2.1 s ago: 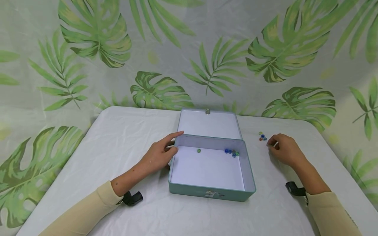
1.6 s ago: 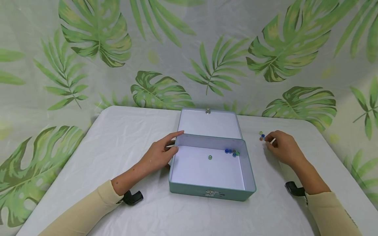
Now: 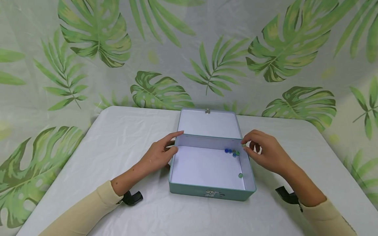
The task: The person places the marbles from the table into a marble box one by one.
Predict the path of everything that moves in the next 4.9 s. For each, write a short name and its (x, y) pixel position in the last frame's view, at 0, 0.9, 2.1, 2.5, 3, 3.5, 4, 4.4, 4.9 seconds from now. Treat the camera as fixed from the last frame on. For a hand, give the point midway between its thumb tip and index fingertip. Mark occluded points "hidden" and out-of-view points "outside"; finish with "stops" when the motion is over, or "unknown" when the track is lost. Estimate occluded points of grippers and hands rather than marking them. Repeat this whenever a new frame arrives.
light blue glass marble: (265, 139) (265, 139) (265, 139) (264, 140) (265, 143) (265, 146) (260, 141) (253, 140) (246, 142)
right hand: (245, 146) (260, 139) (268, 142) (267, 144) (268, 145) (268, 146) (262, 141) (256, 141) (247, 142)

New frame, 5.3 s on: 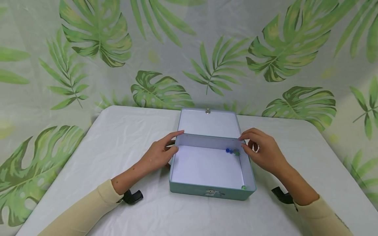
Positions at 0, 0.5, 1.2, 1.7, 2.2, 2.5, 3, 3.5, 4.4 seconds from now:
red glass marble: (261, 139) (261, 139) (261, 139) (261, 139) (260, 139) (260, 141) (260, 146) (260, 144) (247, 143)
right hand: (243, 143) (252, 138) (262, 138) (263, 141) (263, 143) (262, 145) (263, 149) (262, 145) (249, 144)

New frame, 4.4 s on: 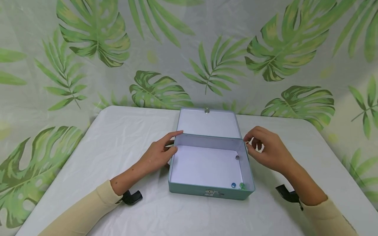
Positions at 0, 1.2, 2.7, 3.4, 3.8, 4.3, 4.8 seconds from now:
red glass marble: (246, 143) (177, 181) (177, 181) hidden hidden hidden hidden
dark blue glass marble: (262, 135) (262, 135) (261, 135) (258, 143) (258, 144) (254, 143) (251, 140)
right hand: (248, 144) (259, 137) (264, 139) (262, 144) (262, 146) (256, 143) (254, 141)

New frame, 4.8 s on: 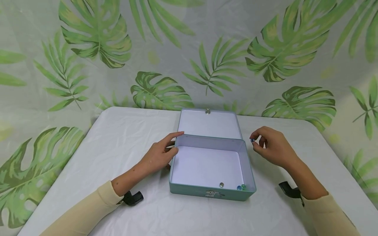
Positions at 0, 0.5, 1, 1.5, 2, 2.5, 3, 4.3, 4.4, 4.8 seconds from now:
dark blue glass marble: (252, 140) (247, 145) (244, 153) (239, 182) stops
yellow-green glass marble: (260, 133) (260, 133) (260, 133) (260, 133) (260, 133) (260, 133) (260, 133) (263, 142) stops
right hand: (254, 142) (249, 145) (246, 153) (250, 145) (260, 136) (263, 136) (261, 139) (265, 145) (265, 145) (263, 142)

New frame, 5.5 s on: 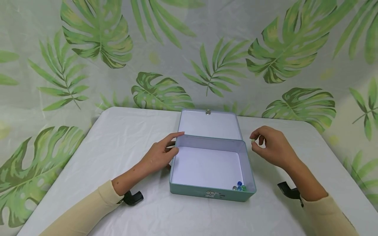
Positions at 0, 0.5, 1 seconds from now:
yellow-green glass marble: (253, 141) (244, 144) (239, 147)
right hand: (254, 141) (246, 145) (241, 148)

